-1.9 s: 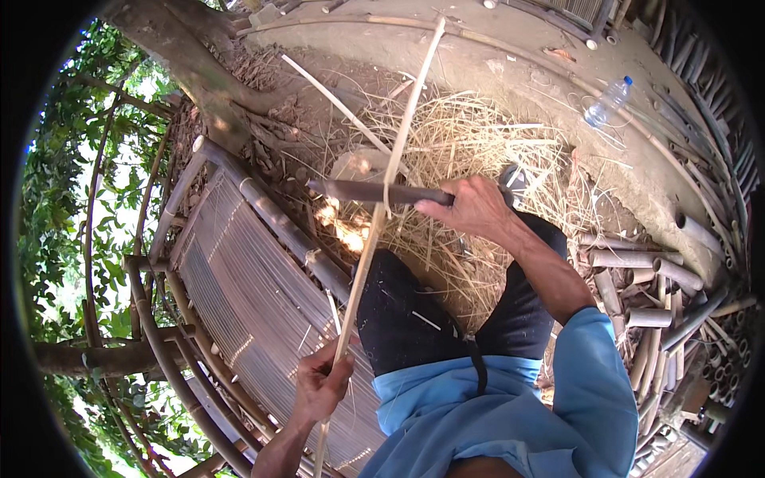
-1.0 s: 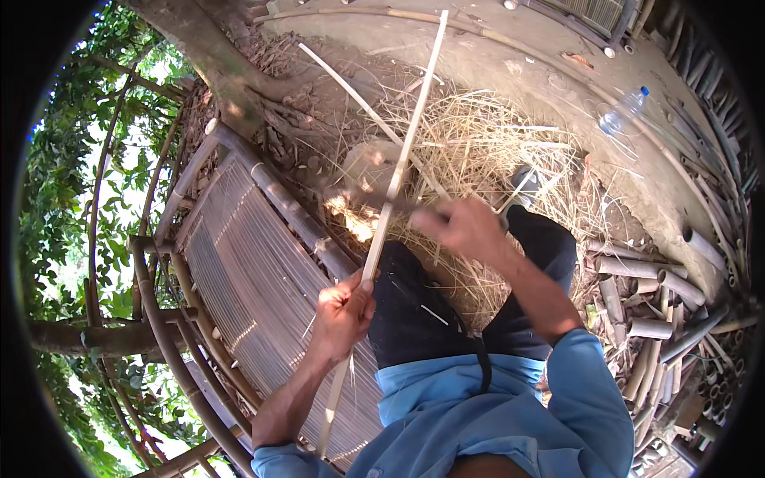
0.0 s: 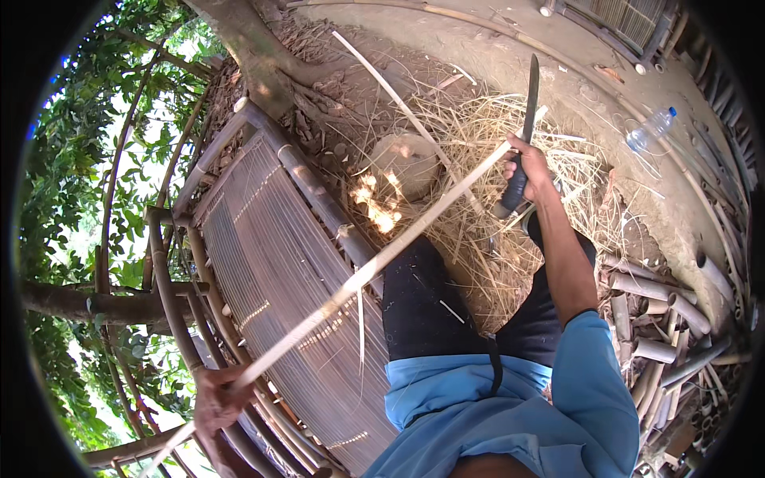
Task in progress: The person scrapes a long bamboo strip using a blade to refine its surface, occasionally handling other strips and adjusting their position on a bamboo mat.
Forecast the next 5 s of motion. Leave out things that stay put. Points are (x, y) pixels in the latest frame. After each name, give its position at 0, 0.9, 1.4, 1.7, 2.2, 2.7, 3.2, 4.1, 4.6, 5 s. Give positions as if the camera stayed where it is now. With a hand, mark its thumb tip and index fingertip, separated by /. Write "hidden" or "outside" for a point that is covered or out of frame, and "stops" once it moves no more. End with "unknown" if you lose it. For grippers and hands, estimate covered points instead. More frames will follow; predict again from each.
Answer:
machete with a black handle: (527, 134) (423, 183) (420, 162) (398, 158) (401, 172) (419, 178) (414, 175) (423, 174) (417, 171) (416, 178)
long bamboo strip with one dark side: (353, 284) (335, 192) (366, 189) (372, 198) (371, 200) (372, 199) (353, 196) (341, 199) (345, 194) (338, 195)
left hand: (239, 377)/(243, 369) (214, 205)/(258, 195) (316, 179)/(339, 169) (323, 177)/(349, 164) (329, 174)/(346, 171) (332, 171)/(344, 177) (283, 157)/(312, 173) (255, 173)/(280, 177) (274, 180)/(299, 184) (268, 185)/(294, 188)
right hand: (507, 131)/(505, 142) (440, 210)/(442, 194) (440, 188)/(448, 176) (424, 184)/(434, 181) (420, 195)/(426, 191) (437, 206)/(444, 198) (427, 202)/(437, 198) (432, 200)/(439, 197) (423, 194)/(430, 191) (427, 199)/(433, 195)

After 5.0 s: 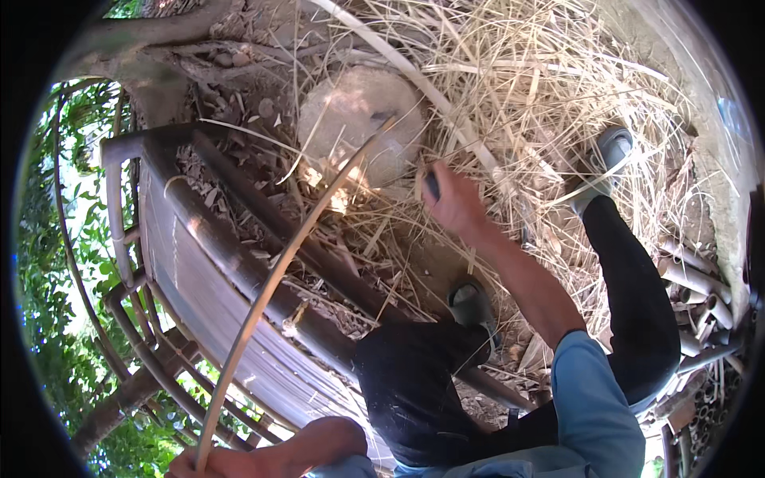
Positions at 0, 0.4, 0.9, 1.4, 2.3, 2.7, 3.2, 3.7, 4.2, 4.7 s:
machete with a black handle: (394, 149) (382, 141) (383, 158) (342, 133) (331, 423) (386, 418) (598, 368) (559, 430) hidden hidden
long bamboo strip with one dark side: (249, 326) (251, 324) (236, 323) (119, 382) (262, 426) (268, 426) (259, 386) (237, 406) (280, 465) (336, 174)
left hand: outside outside outside (108, 436)/(97, 425) (263, 436)/(251, 431) (243, 430)/(245, 427) (301, 426)/(311, 406) outside (185, 422)/(173, 429) (147, 466)/(144, 453)
right hand: (421, 187)/(431, 178) (422, 186)/(433, 173) (421, 191)/(431, 179) (386, 225)/(416, 187) (452, 440)/(457, 448) (478, 441)/(495, 443) (598, 390)/(641, 374) (579, 378)/(617, 394) (701, 351)/(710, 340) (719, 330)/(738, 327)

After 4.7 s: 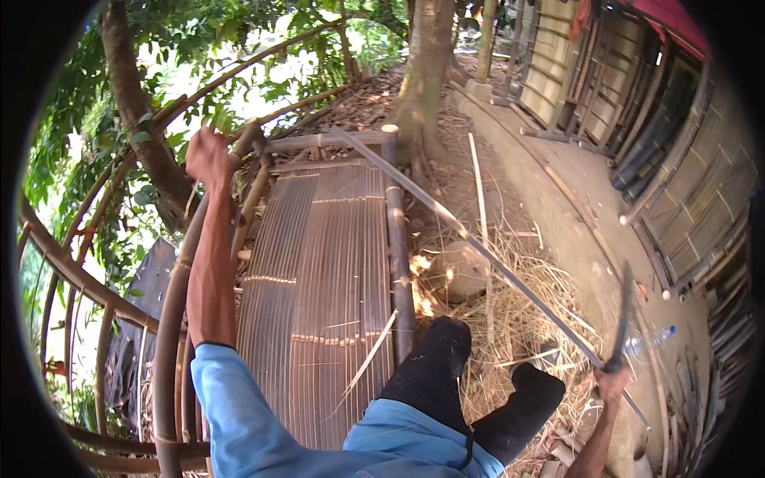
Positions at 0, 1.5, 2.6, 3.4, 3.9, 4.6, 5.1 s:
machete with a black handle: (623, 323) (400, 248) (385, 268) (383, 273) (390, 271) (385, 275) (381, 274)
long bamboo strip with one dark side: (490, 257) (256, 371) (236, 340) (238, 335) (237, 333) (249, 342) (226, 331)
left hand: (211, 128)/(221, 133) (257, 391)/(247, 379) (236, 334)/(231, 326) (242, 328)/(236, 320) (242, 326)/(234, 319) (253, 331)/(245, 325) (235, 314)/(233, 312)
right hand: (596, 368)/(607, 360) (425, 293)/(432, 276) (414, 305)/(420, 289) (412, 309)/(418, 291) (418, 309)/(425, 292) (413, 312)/(419, 295) (410, 311)/(417, 294)

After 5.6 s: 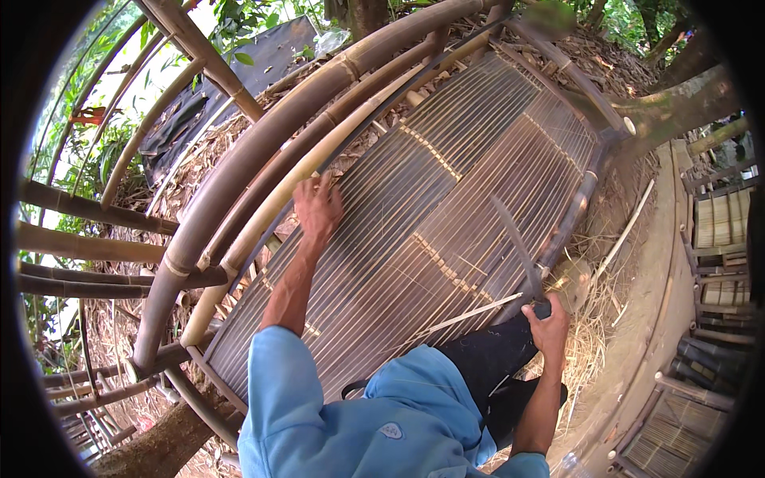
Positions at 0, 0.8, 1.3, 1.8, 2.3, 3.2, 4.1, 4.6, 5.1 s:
machete with a black handle: (522, 253) (559, 298) (588, 345) (581, 392) (576, 382) (634, 347) (608, 318) (582, 319) (571, 337)
long bamboo strip with one dark side: (329, 191) (383, 147) hidden hidden hidden hidden hidden hidden hidden
long bamboo strip with one dark side: (317, 173) (381, 127) (729, 155) hidden hidden (664, 405) (653, 379) (661, 322) (672, 294)
left hand: (334, 188)/(323, 170) (396, 126)/(379, 124) unknown
right hand: (526, 308)/(542, 300) (538, 345)/(553, 344) (549, 374)/(553, 381) (544, 408)/(547, 411) (536, 409)/(538, 411) (596, 381)/(606, 377) (572, 348)/(587, 345) (563, 333)/(567, 339) (545, 363)/(550, 365)

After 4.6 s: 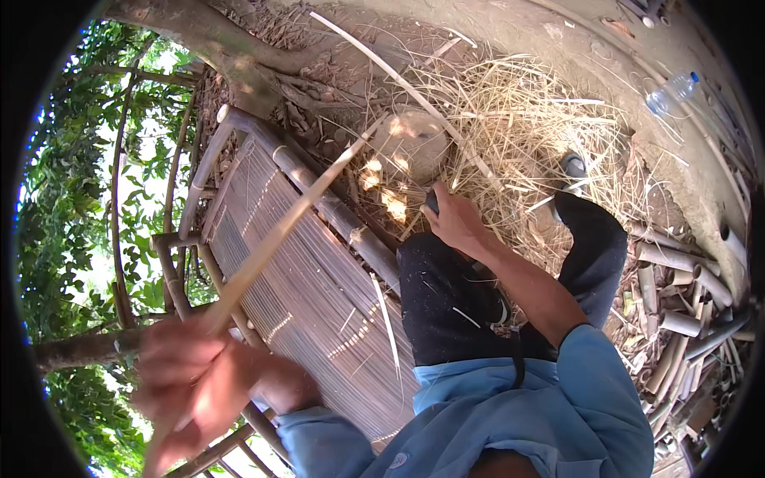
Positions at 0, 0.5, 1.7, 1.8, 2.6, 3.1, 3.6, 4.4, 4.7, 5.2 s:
machete with a black handle: (412, 177) (430, 198) (396, 169) (417, 179) (318, 220) (317, 215) (374, 175) (450, 166) (356, 164) (366, 196)
long bamboo strip with one dark side: (245, 277) (206, 322) (264, 278) (245, 254) (305, 231) (295, 227) (305, 228) (291, 223) (300, 234) (314, 242)
right hand: (429, 207)/(441, 194) (460, 239)/(473, 221) (444, 210)/(454, 193) (439, 210)/(450, 194) (391, 233)/(400, 216) (397, 224)/(402, 211) (409, 208)/(414, 193) (460, 190)/(468, 183) (408, 205)/(418, 193) (399, 226)/(407, 213)

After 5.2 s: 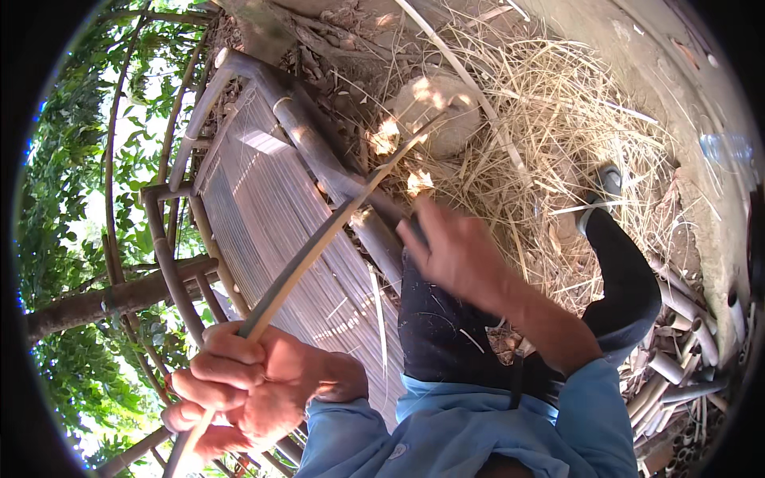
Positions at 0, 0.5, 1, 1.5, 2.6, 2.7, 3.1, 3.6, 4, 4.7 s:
machete with a black handle: (365, 195) (379, 185) (463, 141) (354, 189) (440, 158) (464, 137) (380, 144) (283, 295) (371, 166) (498, 111)
long bamboo strip with one dark side: (285, 284) (273, 264) (286, 225) (259, 257) (274, 221) (275, 220) (256, 266) (278, 270) (295, 254) outside
left hand: (188, 455)/(211, 422) (158, 434)/(194, 401) (133, 398)/(158, 378) (138, 401)/(143, 373) (108, 363)/(132, 354) (118, 373)/(133, 351) (143, 431)/(165, 389) (175, 442)/(194, 402) (170, 437)/(195, 408) (388, 44)/(382, 37)
right hand: (403, 240)/(416, 224) (419, 207)/(429, 196) (477, 172)/(483, 163) (399, 240)/(409, 221) (471, 172)/(476, 162) (485, 171)/(490, 160) (428, 203)/(439, 191) (396, 288)/(402, 263) (432, 207)/(440, 198) (516, 154)/(528, 143)

